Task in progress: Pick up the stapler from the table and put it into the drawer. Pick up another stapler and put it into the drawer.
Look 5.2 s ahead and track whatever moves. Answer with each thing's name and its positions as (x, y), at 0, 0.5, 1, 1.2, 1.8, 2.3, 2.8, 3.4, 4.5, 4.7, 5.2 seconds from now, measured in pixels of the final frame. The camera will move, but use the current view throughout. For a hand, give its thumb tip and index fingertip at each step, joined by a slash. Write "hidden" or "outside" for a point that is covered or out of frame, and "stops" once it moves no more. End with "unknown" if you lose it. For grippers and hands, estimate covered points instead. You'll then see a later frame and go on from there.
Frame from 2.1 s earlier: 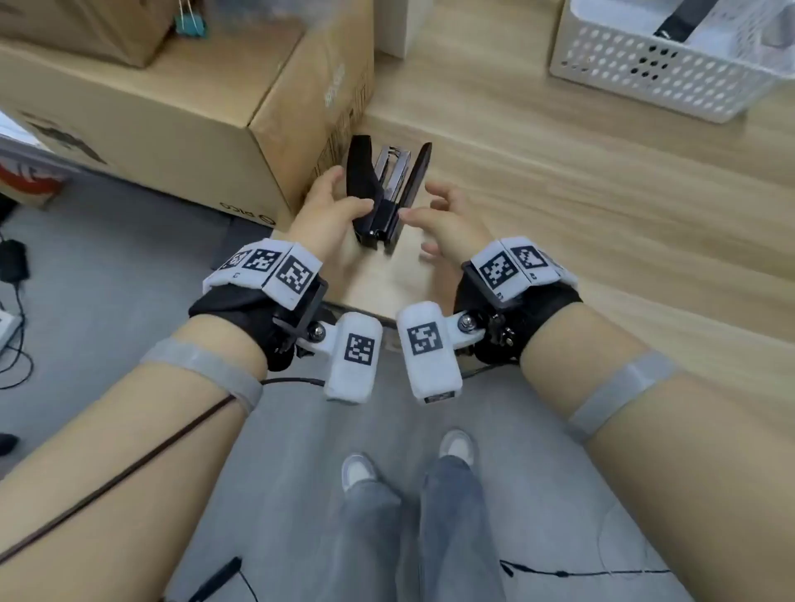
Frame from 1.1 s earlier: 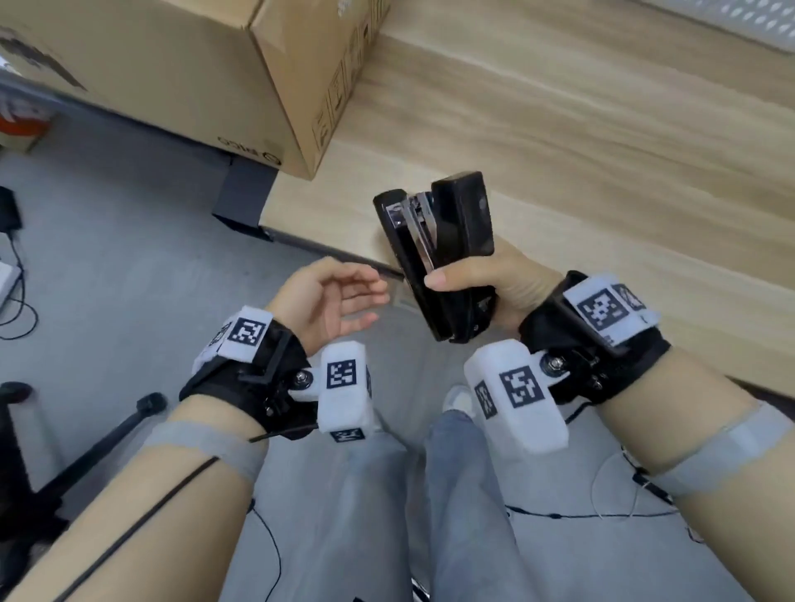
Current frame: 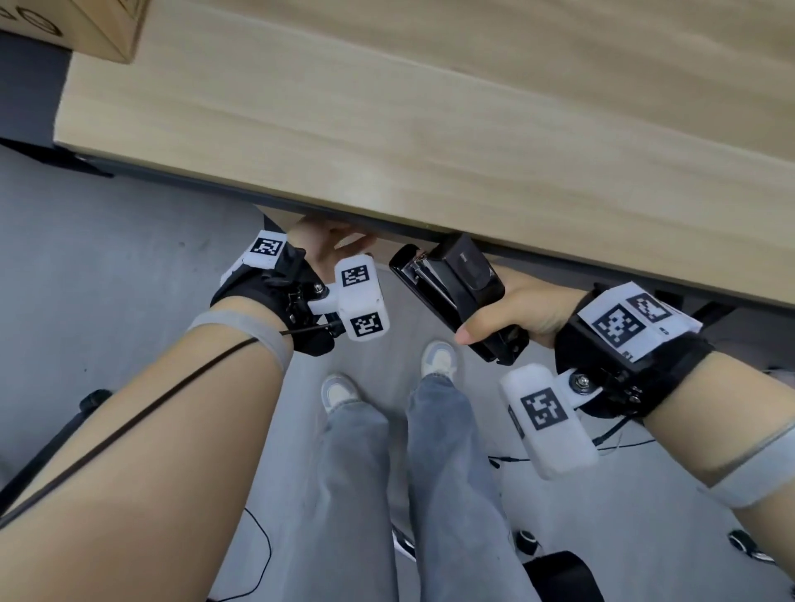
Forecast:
black stapler with chrome magazine: (458, 294) (456, 298) (420, 325) (379, 335) (322, 327) (275, 342) (273, 348) (277, 359) stops
small black stapler with white label: hidden hidden hidden hidden hidden hidden hidden hidden outside outside (676, 142)
dark drawer with wooden front: (363, 239) (369, 242) (338, 290) (327, 301) (363, 321) stops
right hand: (465, 347)/(440, 301) (465, 347)/(437, 296) (415, 366)/(396, 326) (366, 365)/(351, 339) (313, 324)/(320, 324) (240, 355)/(285, 352) (267, 348)/(274, 349) (466, 129)/(463, 135) outside outside (666, 246)/(697, 146)

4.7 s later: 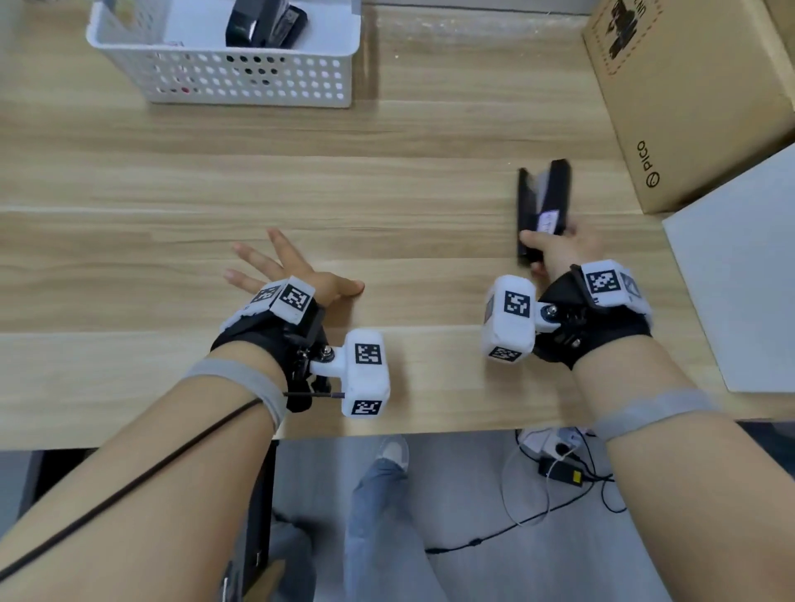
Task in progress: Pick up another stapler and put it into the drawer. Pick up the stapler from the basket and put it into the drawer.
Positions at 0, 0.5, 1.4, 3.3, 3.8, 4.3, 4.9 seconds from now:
small black stapler with white label: (544, 211) (146, 385) (190, 502) hidden hidden hidden hidden
large dark gray stapler: (263, 24) hidden hidden outside outside outside (18, 185)
left hand: (363, 285)/(275, 232) (104, 403)/(127, 353) (38, 518)/(54, 508) (203, 209)/(119, 163) (198, 209)/(113, 170) (206, 207)/(119, 163) (127, 211)/(134, 199)
right hand: (518, 232)/(535, 222) (124, 469)/(143, 395) (130, 518)/(184, 482) (228, 3)/outside unknown

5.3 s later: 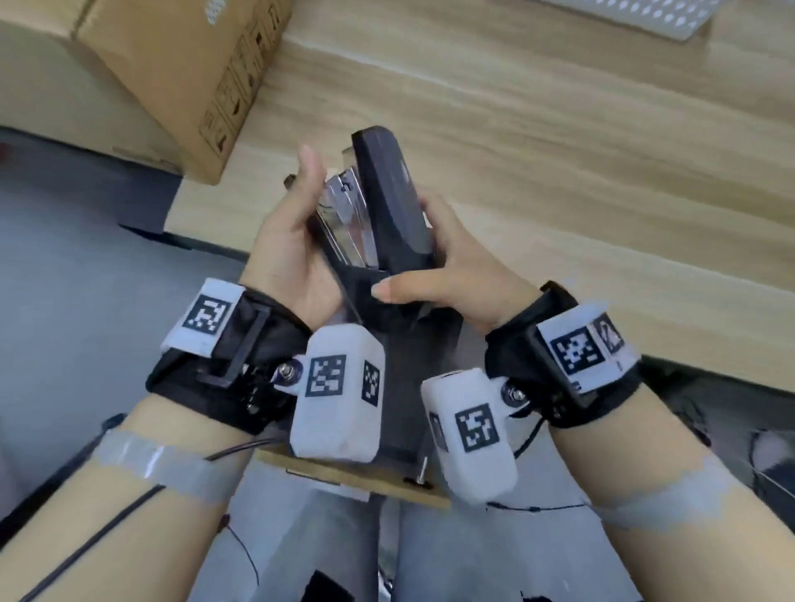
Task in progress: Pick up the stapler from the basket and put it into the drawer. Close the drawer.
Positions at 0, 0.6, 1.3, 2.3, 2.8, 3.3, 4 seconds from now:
large dark gray stapler: (373, 226) (277, 456) (353, 404) (355, 408) (324, 460) (324, 460) hidden
dark drawer with wooden front: (391, 410) (391, 410) (391, 410) (391, 410) (343, 371) (345, 355) (364, 299)
left hand: (310, 146)/(408, 175) (314, 345)/(333, 342) (285, 384)/(267, 359) (277, 386)/(255, 364) (292, 451)/(281, 443) (293, 419)/(286, 421) (337, 325)/(339, 313)
right hand: (372, 290)/(384, 193) (344, 465)/(344, 378) (357, 410)/(400, 395) (363, 412)/(407, 405) (374, 478)/(377, 473) (381, 453)/(368, 460) (411, 357)/(417, 341)

